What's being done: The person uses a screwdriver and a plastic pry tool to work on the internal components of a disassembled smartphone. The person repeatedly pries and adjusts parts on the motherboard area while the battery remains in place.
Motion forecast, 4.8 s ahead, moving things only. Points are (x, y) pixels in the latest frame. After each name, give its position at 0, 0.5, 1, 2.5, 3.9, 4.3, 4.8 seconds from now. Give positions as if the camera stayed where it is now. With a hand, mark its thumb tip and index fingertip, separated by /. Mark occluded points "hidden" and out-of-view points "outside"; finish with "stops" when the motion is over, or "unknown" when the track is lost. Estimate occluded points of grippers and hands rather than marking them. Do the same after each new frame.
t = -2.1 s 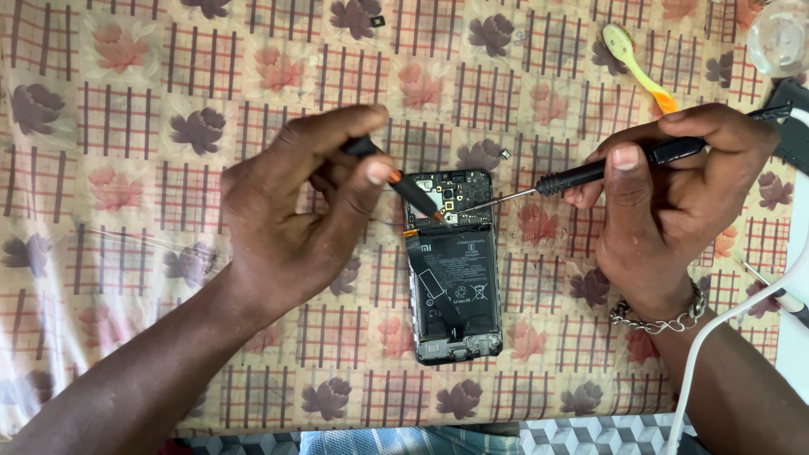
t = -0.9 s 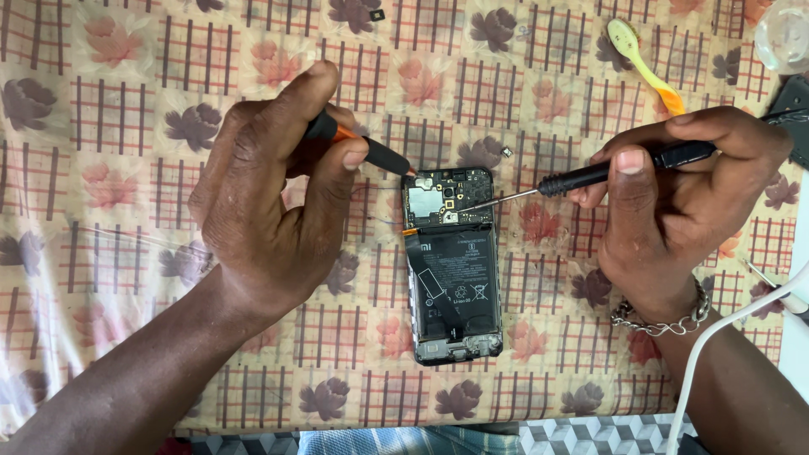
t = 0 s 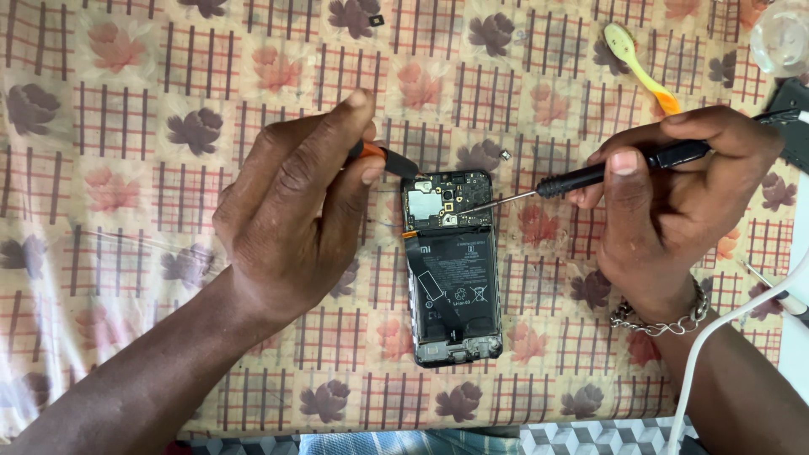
black screwdriver with thin metal shaft: (603, 171) (602, 175) (625, 181) (624, 164) (622, 161) (620, 163) (632, 141)
black and orange pry tool: (379, 155) (394, 164) (408, 172) stops
left hand: (381, 161)/(361, 106) (410, 190)/(424, 162) (408, 184)/(409, 129) (413, 193)/(406, 143) (410, 192)/(406, 143) (410, 192)/(407, 141) (412, 192)/(398, 154)
right hand: (619, 149)/(675, 128) (631, 152)/(704, 127) (655, 184)/(772, 160) (659, 164)/(741, 132) (651, 159)/(735, 131) (651, 149)/(731, 119) (673, 125)/(741, 71)

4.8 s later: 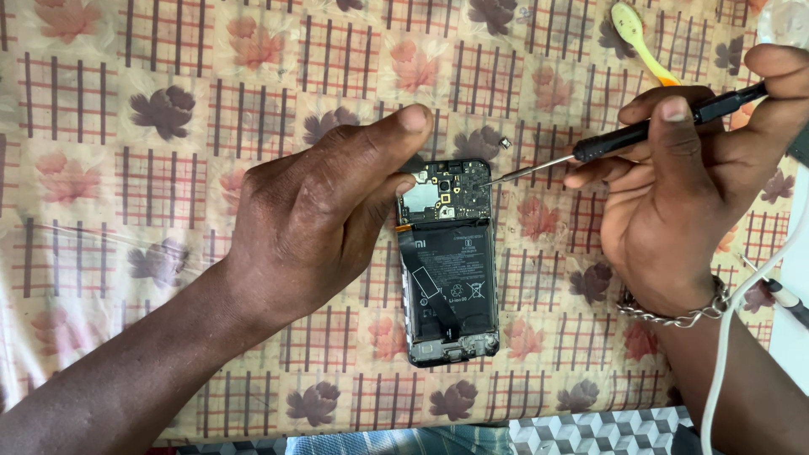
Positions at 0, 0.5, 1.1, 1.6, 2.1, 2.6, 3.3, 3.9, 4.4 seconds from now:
black screwdriver with thin metal shaft: (635, 133) (623, 136) (619, 138) (619, 138) (622, 132) (667, 143) (661, 145) (636, 139) (627, 150)
left hand: (409, 185)/(399, 143) (410, 187)/(405, 139) (408, 188)/(410, 131) (410, 187)/(411, 132) (411, 184)/(404, 133) (412, 189)/(411, 130) (411, 191)/(412, 133) (409, 192)/(409, 146) (406, 184)/(412, 143)
right hand: (679, 116)/(751, 61) (662, 124)/(733, 74) (653, 135)/(719, 97) (653, 132)/(718, 95) (668, 95)/(687, 73) (700, 109)/(714, 94) (706, 112)/(710, 95) (698, 106)/(719, 72) (670, 141)/(729, 96)

